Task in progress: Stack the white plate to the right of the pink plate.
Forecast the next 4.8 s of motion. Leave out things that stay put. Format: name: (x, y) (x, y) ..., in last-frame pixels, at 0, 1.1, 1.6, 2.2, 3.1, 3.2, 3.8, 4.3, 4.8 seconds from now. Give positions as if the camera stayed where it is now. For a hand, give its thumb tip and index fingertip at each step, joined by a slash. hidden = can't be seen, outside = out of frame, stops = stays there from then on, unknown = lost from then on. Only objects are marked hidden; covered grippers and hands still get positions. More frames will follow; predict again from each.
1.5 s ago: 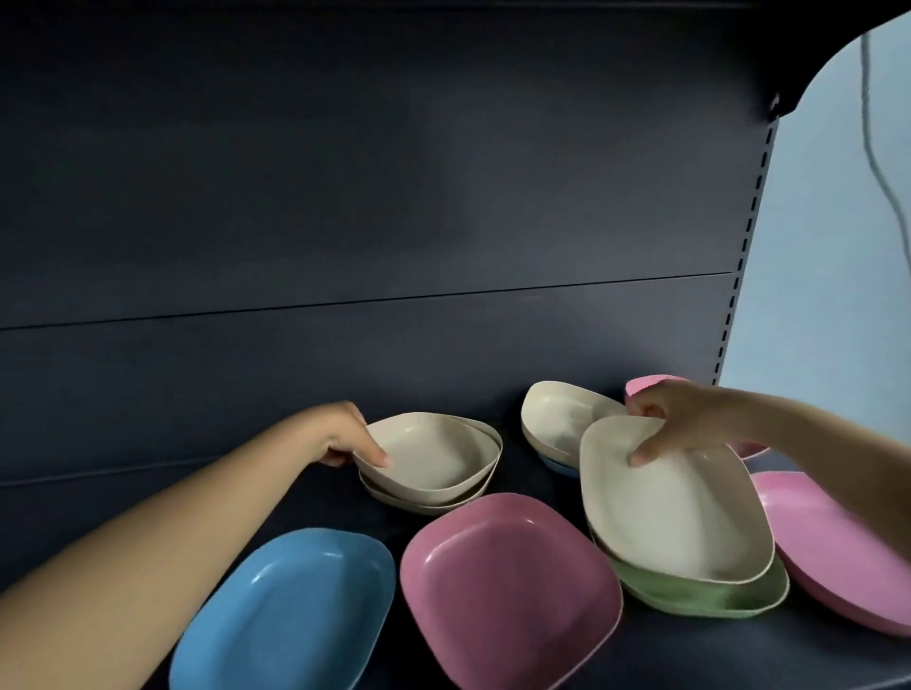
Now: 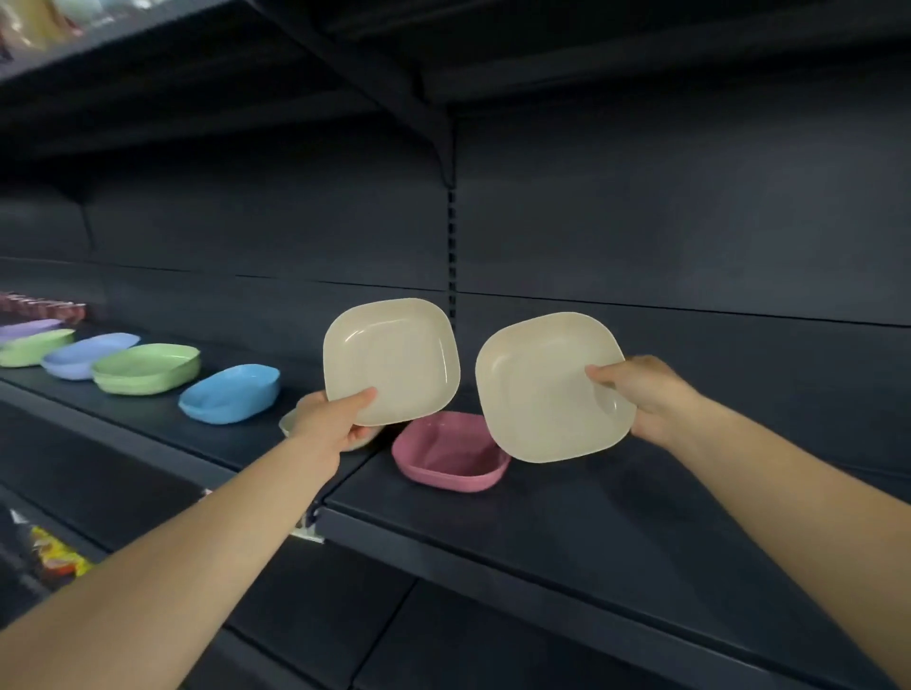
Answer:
white square plate: (391, 361) (289, 332) (330, 369) (339, 404) (335, 423) stops
white square plate: (555, 387) (349, 403) (306, 421) (306, 421) hidden hidden hidden hidden hidden
left hand: (376, 392)/(361, 387) (281, 357)/(276, 348) (314, 385)/(316, 378) (328, 406)/(332, 380) (351, 378)/(374, 350) (373, 379)/(400, 346) (838, 494)/(841, 427) outside outside
right hand: (584, 374)/(589, 371) (379, 409)/(380, 398) (326, 388)/(387, 367) (360, 395)/(392, 372) (384, 407)/(403, 360) (412, 416)/(428, 364) outside outside outside

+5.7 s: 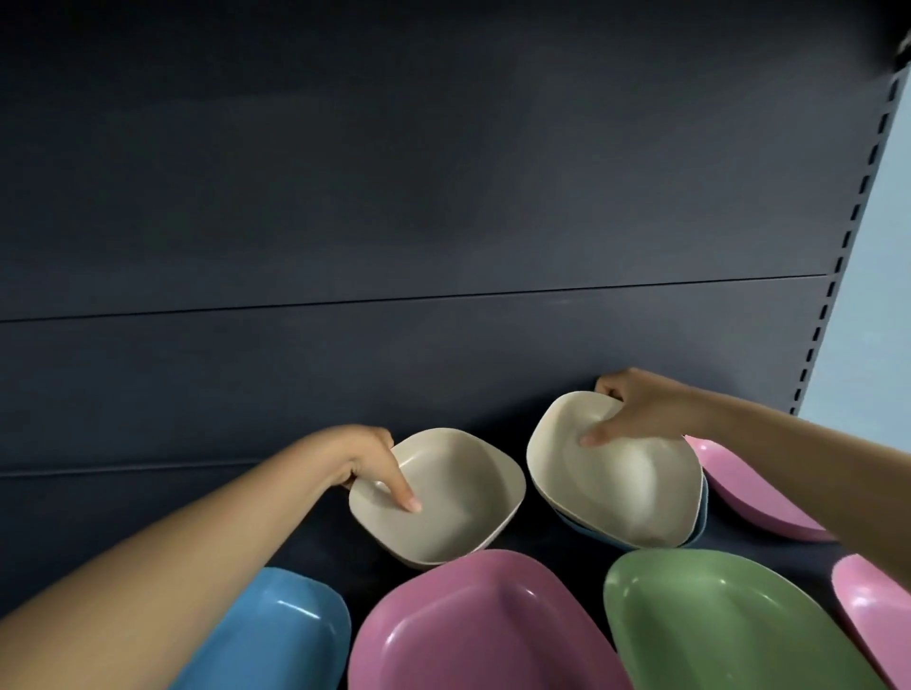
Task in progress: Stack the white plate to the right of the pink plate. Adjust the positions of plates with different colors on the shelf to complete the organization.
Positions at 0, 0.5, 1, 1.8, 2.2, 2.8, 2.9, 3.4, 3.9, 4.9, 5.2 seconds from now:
white square plate: (438, 495) (337, 414) outside outside outside outside hidden hidden hidden hidden hidden
white square plate: (618, 471) (533, 391) outside outside outside outside outside outside outside stops
blue square plate: (273, 640) (273, 640) (273, 640) (273, 640) (273, 640) (273, 640) (273, 640) (273, 640) (273, 640) (273, 640) (287, 672)
left hand: (415, 512)/(402, 488) (307, 433)/(289, 409) outside outside outside outside outside outside outside outside/(179, 537) outside/(278, 541)
right hand: (580, 444)/(602, 421) (529, 339)/(534, 338) outside outside outside outside outside outside outside outside outside

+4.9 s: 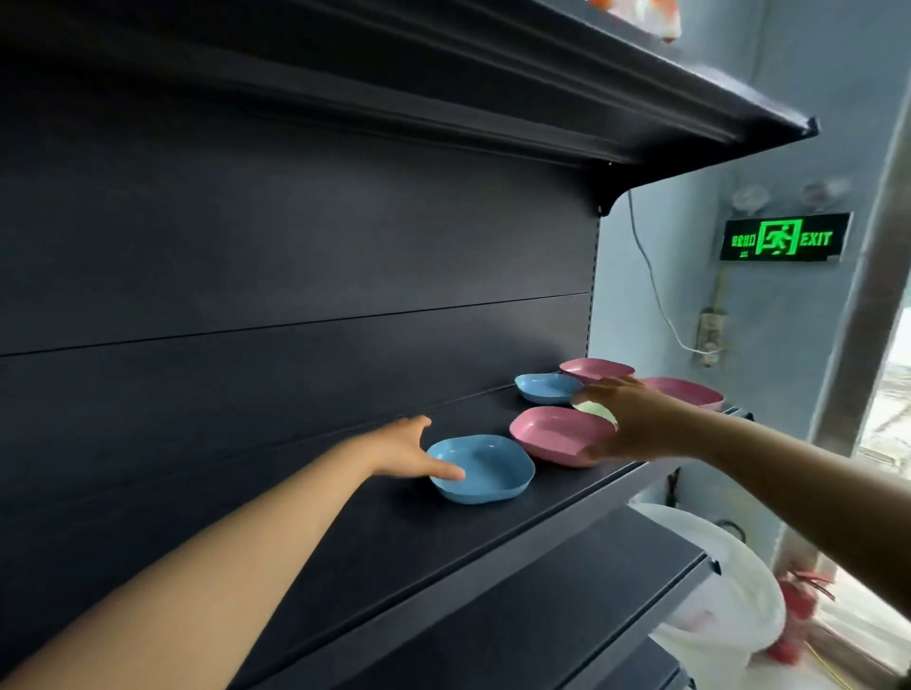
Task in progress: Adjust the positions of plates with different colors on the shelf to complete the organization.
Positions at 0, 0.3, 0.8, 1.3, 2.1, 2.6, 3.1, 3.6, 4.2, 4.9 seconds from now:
blue square plate: (481, 468) (486, 467) (419, 460) (389, 448) outside outside hidden hidden hidden hidden
pink square plate: (561, 434) (561, 434) (549, 436) (503, 424) outside outside outside stops
left hand: (464, 473)/(426, 415) (483, 488)/(444, 426) (420, 486)/(361, 429) (379, 479)/(352, 462) outside outside unknown
right hand: (572, 456)/(562, 394) (587, 446)/(588, 400) (556, 458)/(588, 407) (529, 455)/(537, 446) outside outside unknown

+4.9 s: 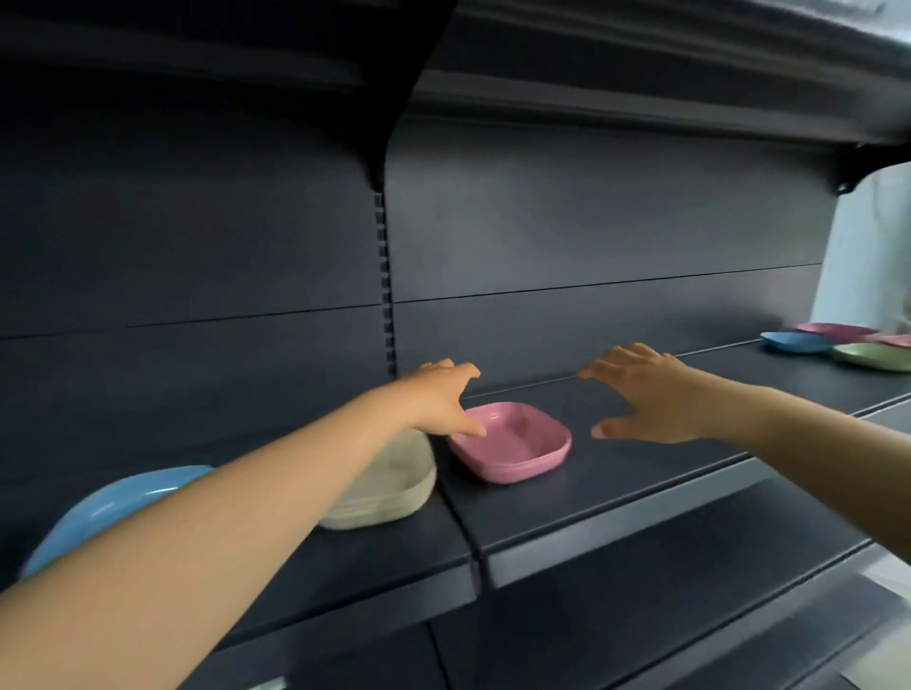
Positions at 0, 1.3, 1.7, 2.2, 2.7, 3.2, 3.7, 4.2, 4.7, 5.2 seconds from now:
blue square plate: (796, 341) (796, 341) (799, 343) (787, 346) (768, 312) (716, 339) (551, 390) (450, 390) (395, 403) (138, 507)
pink square plate: (836, 331) (836, 331) (836, 331) (826, 332) (804, 298) (718, 306) (542, 362) (500, 433) (475, 433) (475, 433)
left hand: (489, 430)/(479, 365) (826, 341)/(786, 327) (803, 343)/(762, 347) (788, 349)/(744, 346) (767, 319)/(740, 324) (712, 354)/(671, 362) (523, 412)/(496, 414) (420, 408)/(412, 406) (362, 416)/(342, 409) (114, 514)/(73, 521)
right hand: (584, 425)/(570, 362) outside (871, 327)/(870, 314) (829, 341)/(841, 335) (807, 303)/(815, 304) (748, 315)/(736, 317) (588, 377)/(573, 376) (533, 411)/(547, 435) (430, 386)/(419, 386) (197, 483)/(180, 475)

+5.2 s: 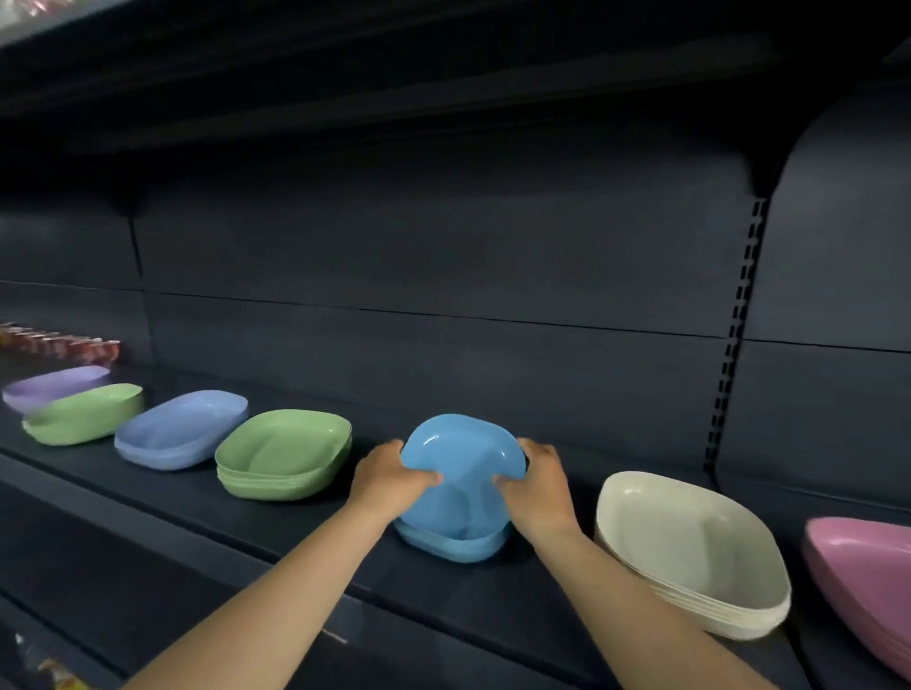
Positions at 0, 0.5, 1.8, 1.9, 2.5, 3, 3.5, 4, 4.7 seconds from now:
blue square plate: (461, 475) (461, 487) hidden hidden hidden hidden hidden hidden (438, 498)
left hand: (445, 472)/(421, 464) (441, 488)/(444, 446) outside outside unknown
right hand: (504, 474)/(492, 460) (495, 502)/(495, 443) unknown

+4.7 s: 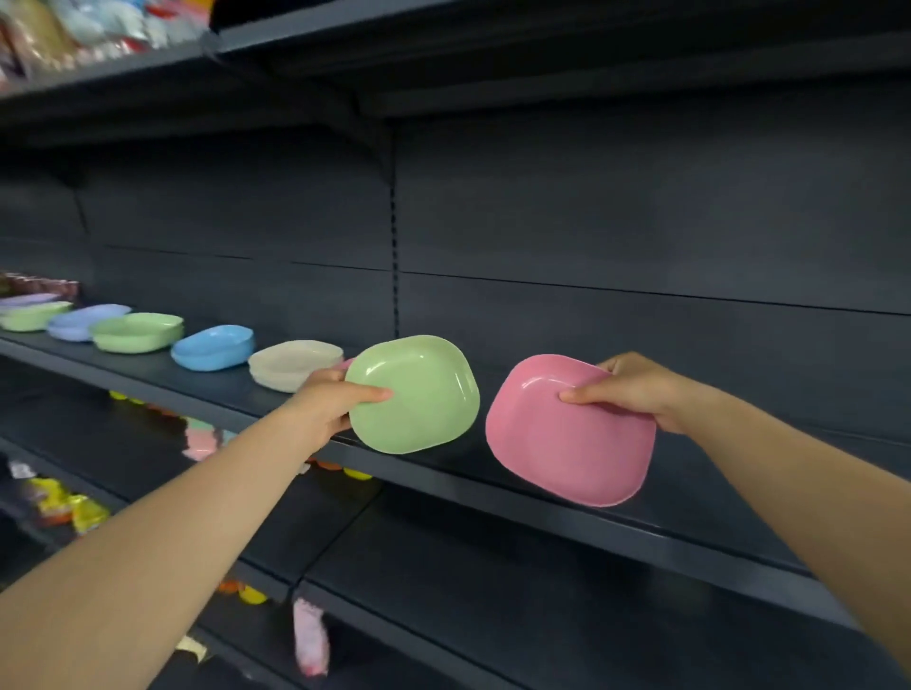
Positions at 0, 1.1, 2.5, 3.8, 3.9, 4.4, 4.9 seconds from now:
green square plate: (411, 394) (292, 324) (73, 288) (16, 307) (14, 306) outside hidden
pink square plate: (571, 430) (378, 374) hidden hidden hidden hidden (341, 371)
left hand: (393, 396)/(385, 371) (282, 329)/(278, 322) (89, 288)/(91, 285) (49, 318)/(59, 310) (51, 315)/(63, 308) (102, 284)/(126, 268) (179, 296)/(209, 275)
right hand: (559, 398)/(566, 400) (383, 364)/(400, 359) (110, 288)/(115, 284) (52, 320)/(73, 311) (55, 311)/(81, 302) (114, 297)/(138, 273) (196, 314)/(231, 284)

